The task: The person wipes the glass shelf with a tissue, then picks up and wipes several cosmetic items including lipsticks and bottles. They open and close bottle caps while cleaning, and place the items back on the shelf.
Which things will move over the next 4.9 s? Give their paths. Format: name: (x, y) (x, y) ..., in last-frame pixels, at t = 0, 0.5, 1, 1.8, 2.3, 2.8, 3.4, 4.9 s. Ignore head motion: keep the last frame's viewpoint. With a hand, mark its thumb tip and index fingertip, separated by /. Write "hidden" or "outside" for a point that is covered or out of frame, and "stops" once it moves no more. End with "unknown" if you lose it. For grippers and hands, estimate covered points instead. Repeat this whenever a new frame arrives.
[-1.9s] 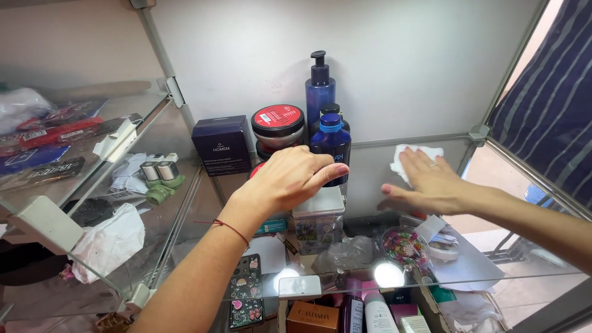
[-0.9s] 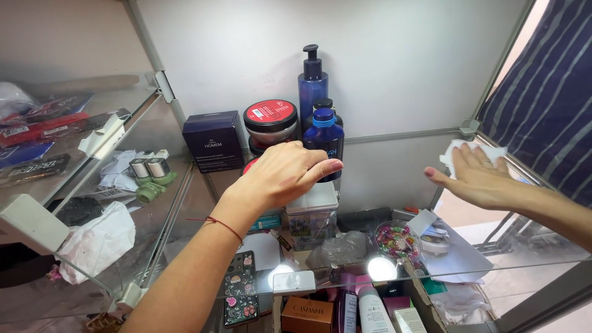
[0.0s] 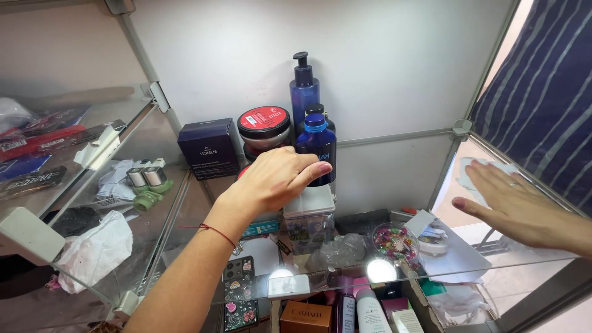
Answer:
white tissue: (483, 175) (528, 220) (402, 227) (449, 162) (424, 141) (374, 192) (494, 173) (520, 252)
right hand: (457, 202)/(465, 168) (485, 267)/(504, 213) (382, 322)/(384, 230) (420, 184)/(437, 155) (380, 149)/(417, 139) (361, 246)/(359, 191) (454, 191)/(481, 167) (481, 323)/(497, 248)

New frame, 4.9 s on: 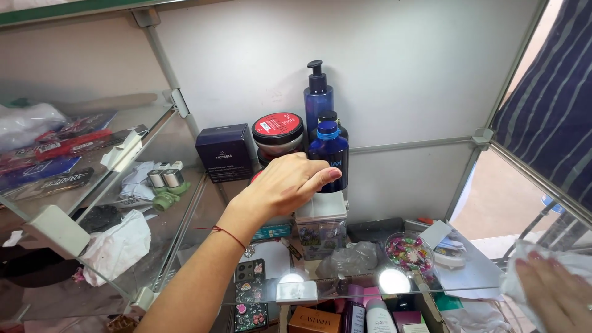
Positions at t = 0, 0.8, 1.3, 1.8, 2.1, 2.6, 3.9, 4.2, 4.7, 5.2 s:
white tissue: (541, 270) (372, 199) (357, 193) (397, 153) (403, 141) (410, 130) (374, 151) (385, 136) (392, 139) (362, 146)
blue Kaiak flip-top bottle: (329, 155) (329, 155) (329, 155) (344, 160) (377, 167) (380, 167) (363, 169) (366, 168) (369, 165) (360, 166)
left hand: (335, 170)/(310, 189) (311, 139)/(299, 150) (324, 155)/(311, 127) (353, 160)/(331, 137) (397, 171)/(374, 147) (396, 184)/(375, 162) (377, 186)/(365, 165) (380, 188)/(365, 163) (384, 181)/(363, 161) (377, 174)/(376, 140)
right hand: outside/(516, 264) (367, 188)/(352, 164) (361, 214)/(348, 210) (386, 144)/(377, 147) (376, 142)/(374, 125) (391, 125)/(379, 126) (382, 153)/(364, 149) (390, 140)/(377, 139) (380, 144)/(391, 138) (370, 169)/(358, 167)

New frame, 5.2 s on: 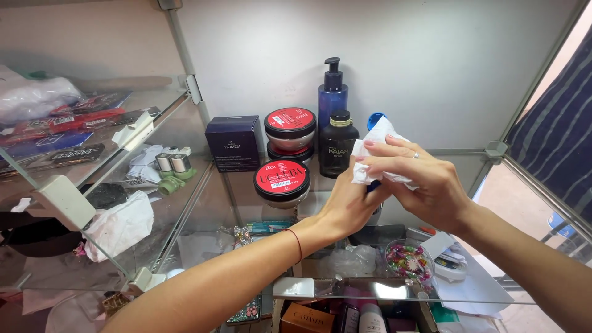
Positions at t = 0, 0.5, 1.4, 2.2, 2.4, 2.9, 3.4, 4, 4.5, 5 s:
white tissue: (377, 148) (381, 143) (403, 142) (373, 159) (358, 171) (375, 153) (355, 168) (367, 177) (379, 149) (360, 167)
blue Kaiak flip-top bottle: (374, 168) (375, 157) (379, 148) (364, 142) (359, 133) (356, 139) (356, 136) (364, 131) (379, 156) (359, 134)
left hand: (390, 178)/(392, 143) (383, 165)/(370, 141) (365, 140)/(368, 134) (359, 128)/(385, 129) (337, 119)/(388, 128) (338, 113)/(387, 122) (332, 116)/(386, 150) (359, 123)/(370, 133) (342, 123)/(400, 123) (327, 114)/(390, 144)
right hand: (383, 172)/(371, 169) (391, 165)/(373, 161) (385, 156)/(400, 115) (356, 205)/(362, 141) (368, 205)/(345, 175) (371, 184)/(374, 137) (372, 193)/(342, 176) (369, 189)/(356, 164) (353, 203)/(366, 137) (363, 203)/(344, 196)

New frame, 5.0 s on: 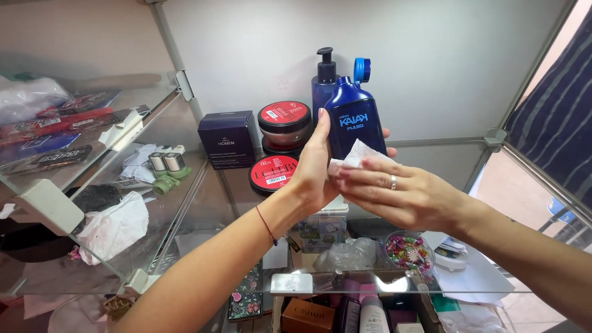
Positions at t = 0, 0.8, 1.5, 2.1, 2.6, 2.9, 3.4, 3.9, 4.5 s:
white tissue: (356, 162) (424, 170) (414, 154) (402, 161) (453, 120) (467, 121) (485, 118) (492, 116) (492, 94)
blue Kaiak flip-top bottle: (355, 128) (356, 139) (373, 152) (384, 150) (444, 112) (459, 117) (477, 116) (485, 114) (489, 116)
left hand: (322, 108)/(388, 138) (363, 132)/(368, 129) (388, 182)/(376, 145) (387, 185)/(355, 118) (404, 191)/(358, 129) (407, 200)/(369, 137) (409, 207)/(376, 144) (409, 211)/(381, 150) (401, 203)/(389, 151)
right hand: (361, 199)/(341, 192) (416, 160)/(396, 157) (375, 164)/(388, 113) (361, 166)/(382, 132) (418, 115)/(460, 88) (437, 119)/(477, 104) (453, 117)/(504, 103) (457, 118)/(514, 100) (464, 86)/(527, 49)

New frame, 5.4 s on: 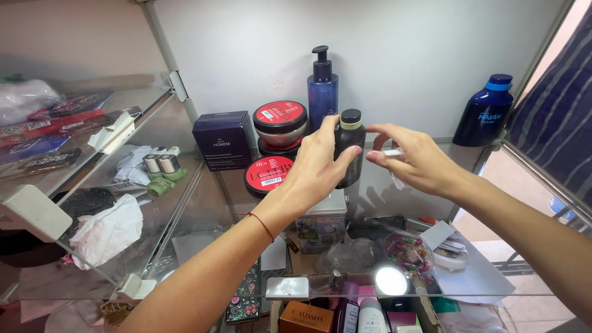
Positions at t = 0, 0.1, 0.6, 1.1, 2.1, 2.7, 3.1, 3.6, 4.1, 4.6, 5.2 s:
white tissue: (395, 163) (399, 156) (415, 143) (422, 153) (403, 123) (400, 118) (402, 123) (390, 113) (348, 156) (353, 139) (373, 114)
black Kaiak flip-top bottle: (349, 149) (358, 153) (380, 166) (379, 155) (366, 145) (365, 146) (369, 147) (370, 156) (361, 139) (351, 142) (351, 140)
left hand: (360, 149)/(346, 117) (369, 154)/(359, 125) (388, 187)/(380, 163) (382, 176)/(377, 154) (362, 163)/(359, 134) (375, 162)/(367, 141) (372, 163)/(364, 133) (372, 143)/(378, 144) (324, 130)/(370, 137) (317, 121)/(361, 123) (331, 119)/(351, 109)
right hand: (367, 152)/(363, 128) (372, 145)/(367, 123) (385, 138)/(380, 129) (430, 102)/(410, 105) (400, 123)/(390, 115) (402, 126)/(392, 115) (414, 123)/(391, 115) (414, 128)/(385, 111) (351, 199)/(334, 177) (354, 173)/(340, 149) (372, 149)/(356, 122)

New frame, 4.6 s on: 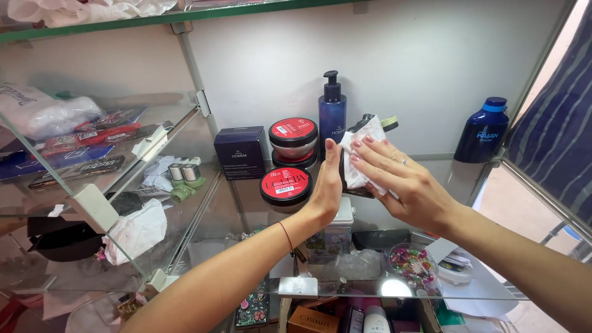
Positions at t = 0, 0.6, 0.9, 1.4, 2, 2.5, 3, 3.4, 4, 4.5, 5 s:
white tissue: (361, 154) (379, 133) (352, 169) (354, 170) (362, 154) (350, 184) (357, 189) (393, 170) (381, 135) (392, 150) (413, 170)
black Kaiak flip-top bottle: (359, 157) (359, 155) (343, 139) (344, 145) (357, 164) (354, 155) (357, 157) (344, 150) (370, 163) (371, 167) (362, 157)
left hand: (329, 139)/(368, 141) (341, 136)/(359, 128) (320, 138)/(332, 129) (327, 134)/(352, 135) (341, 127)/(376, 135) (341, 132)/(387, 155) (338, 127)/(387, 143) (320, 119)/(365, 138) (397, 187)/(380, 148) (397, 193)/(369, 141) (387, 168)/(362, 144)
right hand: (361, 186)/(349, 163) (378, 164)/(363, 140) (365, 194)/(346, 183) (351, 205)/(348, 168) (350, 201)/(360, 142) (362, 216)/(344, 197) (373, 212)/(352, 211) (403, 204)/(387, 182) (405, 160)/(385, 142) (410, 152)/(390, 144) (432, 154)/(403, 160)

